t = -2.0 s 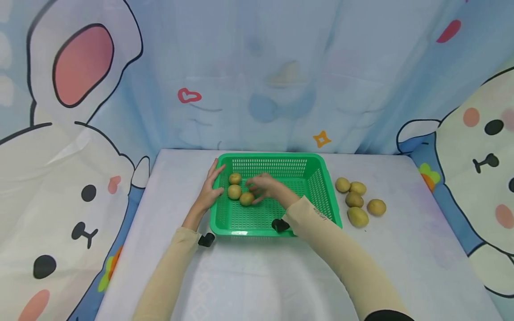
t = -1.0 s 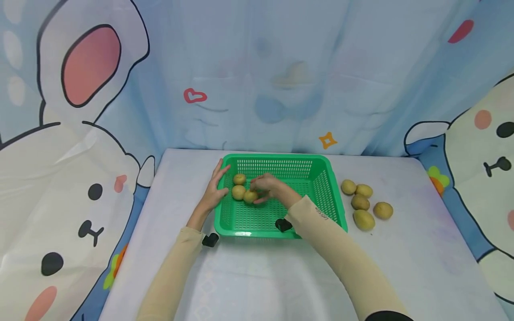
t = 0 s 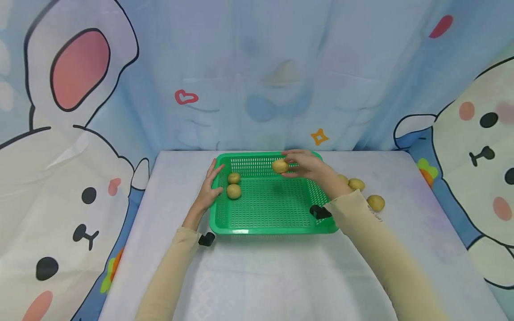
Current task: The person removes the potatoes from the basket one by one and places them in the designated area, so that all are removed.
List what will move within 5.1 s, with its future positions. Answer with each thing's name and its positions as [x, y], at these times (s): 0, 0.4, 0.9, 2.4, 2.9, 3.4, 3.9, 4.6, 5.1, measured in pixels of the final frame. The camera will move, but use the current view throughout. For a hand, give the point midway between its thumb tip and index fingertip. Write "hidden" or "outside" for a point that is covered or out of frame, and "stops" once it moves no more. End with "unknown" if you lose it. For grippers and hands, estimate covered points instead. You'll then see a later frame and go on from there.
yellow potato: [280, 166] [306, 164] [344, 174] [378, 217] [376, 220] [374, 219] [376, 223] stops
right hand: [297, 156] [322, 155] [358, 165] [391, 207] [391, 210] [391, 208] [388, 192] [349, 166] [321, 158]

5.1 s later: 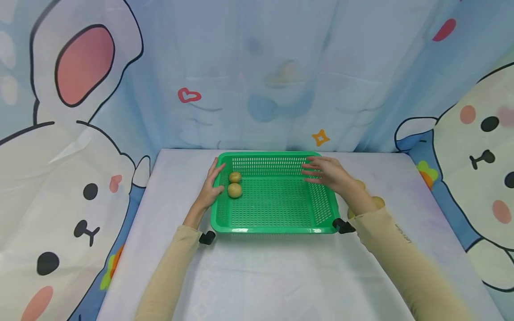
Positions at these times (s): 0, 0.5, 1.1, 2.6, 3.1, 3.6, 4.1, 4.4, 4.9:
yellow potato: [234, 190] [234, 190] [234, 190] [234, 191] [233, 190] [242, 182] [264, 177] [278, 176] [299, 173]
right hand: [322, 158] [286, 161] [265, 171] [253, 181] [253, 182] [260, 174] [281, 170] [294, 169] [314, 167]

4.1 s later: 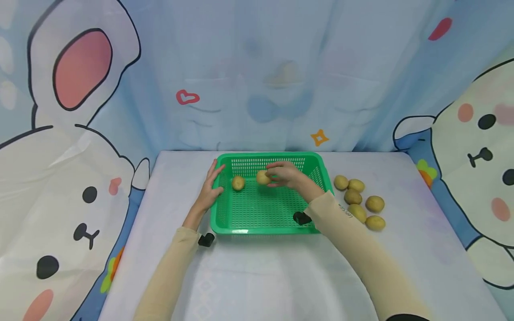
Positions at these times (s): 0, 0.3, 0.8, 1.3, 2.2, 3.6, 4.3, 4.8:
yellow potato: [263, 177] [277, 177] [297, 173] [328, 172] [357, 203] [353, 219] [350, 229] [349, 231]
right hand: [280, 170] [293, 170] [313, 167] [341, 167] [373, 196] [370, 212] [365, 222] [363, 225]

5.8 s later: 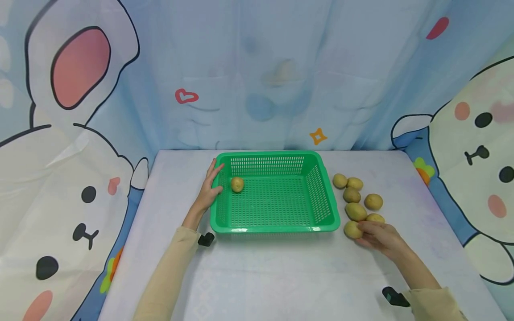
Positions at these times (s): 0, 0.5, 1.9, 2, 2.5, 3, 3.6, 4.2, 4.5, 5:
yellow potato: [237, 185] [237, 185] [237, 185] [237, 185] [237, 185] [237, 185] [233, 183] [233, 182] [233, 180] [245, 176]
right hand: [368, 223] [374, 198] [277, 164] [271, 166] [260, 173] [253, 175] [251, 179] [250, 177] [251, 176] [263, 171]

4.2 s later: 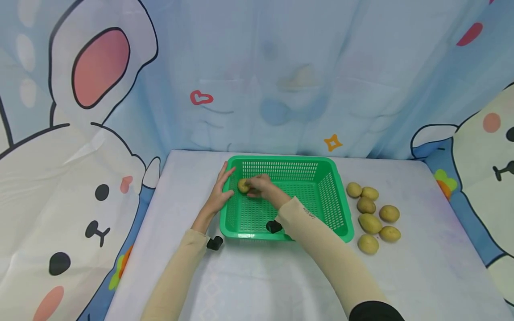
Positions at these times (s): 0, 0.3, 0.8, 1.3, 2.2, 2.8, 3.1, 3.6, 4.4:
yellow potato: [244, 185] [244, 184] [257, 180] [279, 169] [347, 171] [379, 195] [392, 213] [399, 231] [392, 253]
right hand: [261, 181] [262, 180] [274, 175] [296, 166] [363, 167] [394, 191] [409, 209] [418, 227] [412, 250]

